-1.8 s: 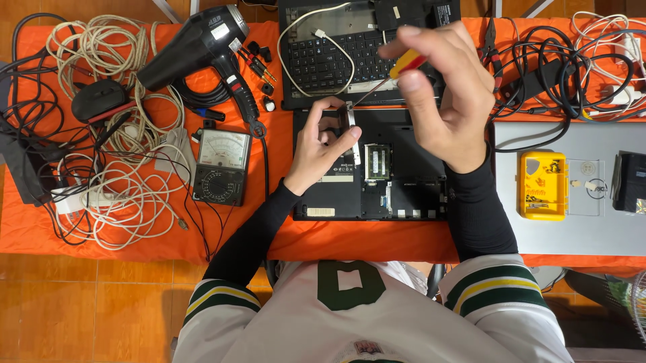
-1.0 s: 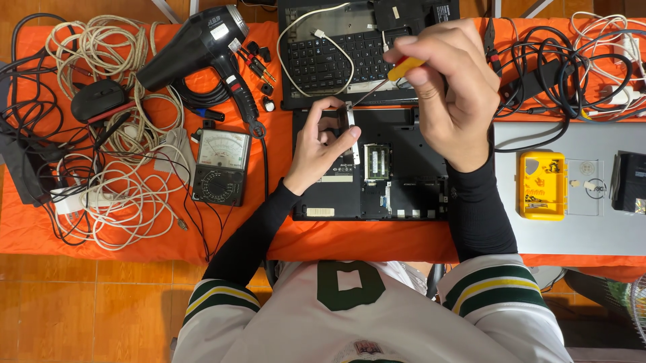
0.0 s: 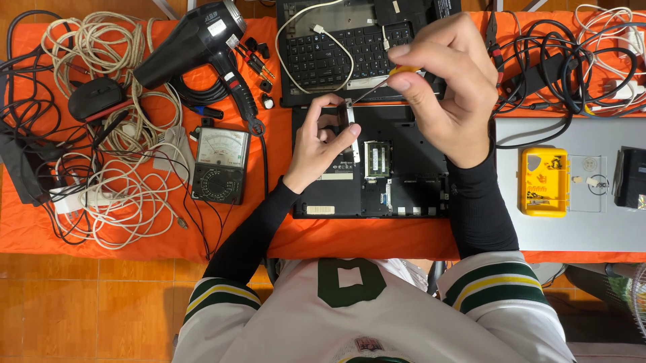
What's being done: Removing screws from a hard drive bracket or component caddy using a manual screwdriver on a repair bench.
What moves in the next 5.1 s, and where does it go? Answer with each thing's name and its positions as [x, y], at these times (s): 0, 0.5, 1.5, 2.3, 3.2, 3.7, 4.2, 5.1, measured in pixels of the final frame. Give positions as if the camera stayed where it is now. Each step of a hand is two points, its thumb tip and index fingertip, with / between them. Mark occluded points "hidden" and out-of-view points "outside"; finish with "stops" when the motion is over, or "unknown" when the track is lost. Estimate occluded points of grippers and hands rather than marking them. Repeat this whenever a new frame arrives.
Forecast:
yellow and red screwdriver: [399, 71] [402, 69] [403, 65] [405, 66] [400, 55] [403, 33] stops
right hand: [388, 78]/[399, 52] [389, 82]/[400, 37] [392, 69]/[401, 44] [392, 72]/[400, 48] [395, 55]/[396, 36] [402, 45]/[407, 32] [407, 30]/[414, 29] [404, 35]/[419, 15]

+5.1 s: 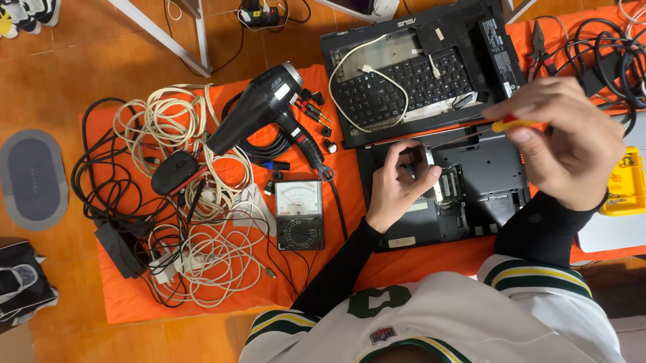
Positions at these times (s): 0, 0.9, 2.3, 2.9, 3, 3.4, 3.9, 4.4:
yellow and red screwdriver: [502, 125] [505, 126] [512, 129] [510, 129] [510, 129] [513, 131] [514, 148] [513, 165]
right hand: [504, 128]/[522, 112] [503, 130]/[523, 106] [506, 135]/[528, 112] [505, 137]/[525, 113] [504, 136]/[526, 112] [516, 136]/[528, 111] [507, 156]/[522, 138] [501, 165]/[513, 148]

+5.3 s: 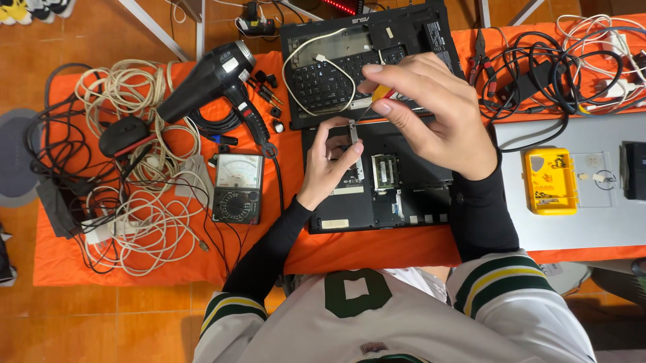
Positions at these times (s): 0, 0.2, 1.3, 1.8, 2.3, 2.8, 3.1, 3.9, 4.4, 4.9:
yellow and red screwdriver: [381, 94] [377, 94] [361, 97] [360, 104] [357, 103] [355, 104] [358, 101] [367, 97] [370, 97] [370, 91]
right hand: [375, 104]/[374, 75] [375, 107]/[371, 74] [367, 109]/[360, 85] [364, 114]/[357, 93] [362, 115]/[355, 89] [361, 116]/[350, 87] [363, 115]/[354, 88] [370, 102]/[364, 82] [368, 99]/[371, 86] [363, 100]/[364, 74]

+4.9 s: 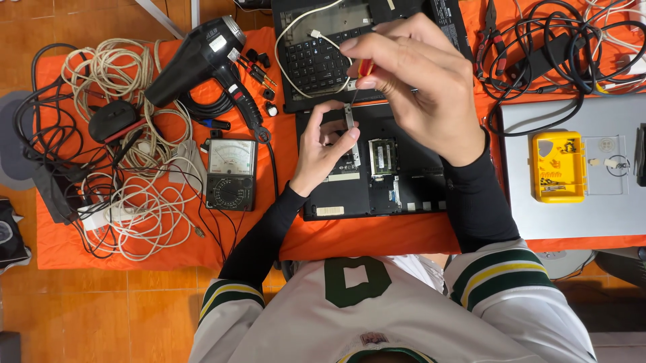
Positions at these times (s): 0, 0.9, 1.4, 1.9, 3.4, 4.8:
yellow and red screwdriver: [364, 69] [418, 51] [338, 104] [338, 104] [338, 104] [408, 48]
hard drive in metal caddy: [351, 134] [341, 124] [328, 115] [323, 121] [331, 122] [318, 104]
left hand: [354, 132]/[343, 107] [343, 123]/[325, 90] [318, 111]/[305, 80] [316, 112]/[312, 87] [320, 135]/[312, 73] [320, 111]/[292, 76]
right hand: [351, 78]/[350, 47] [409, 64]/[424, 25] [354, 145]/[348, 61] [334, 164]/[319, 80] [345, 161]/[335, 84] [393, 67]/[388, 45]

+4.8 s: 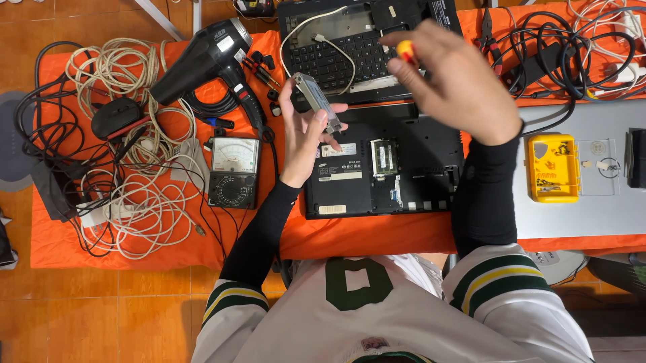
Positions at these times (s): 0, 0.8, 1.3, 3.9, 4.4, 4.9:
yellow and red screwdriver: [406, 51] [574, 168] outside hidden [542, 186] [546, 188]
hard drive in metal caddy: [318, 103] [335, 103] [340, 104] [346, 106] stops
left hand: [320, 109]/[293, 75] [347, 122]/[313, 86] [352, 116]/[318, 84] [357, 122]/[332, 81] [358, 117]/[327, 80] [355, 118]/[325, 82]
right hand: [392, 67]/[388, 46] outside outside unknown

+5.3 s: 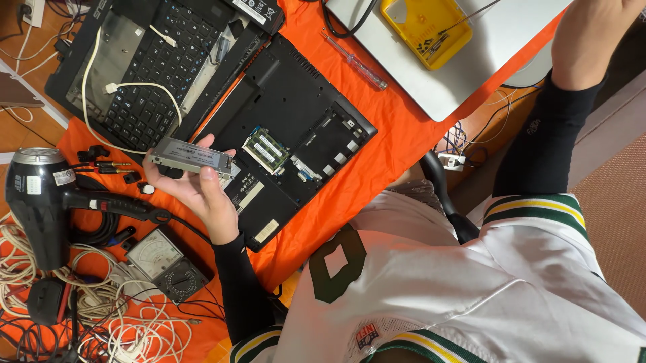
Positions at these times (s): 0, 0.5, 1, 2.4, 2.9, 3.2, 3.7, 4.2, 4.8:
yellow and red screwdriver: [478, 11] [485, 6] [491, 2] outside [488, 0] outside outside outside outside
right hand: [600, 2]/[587, 12] outside/[574, 9] outside outside outside outside outside outside outside

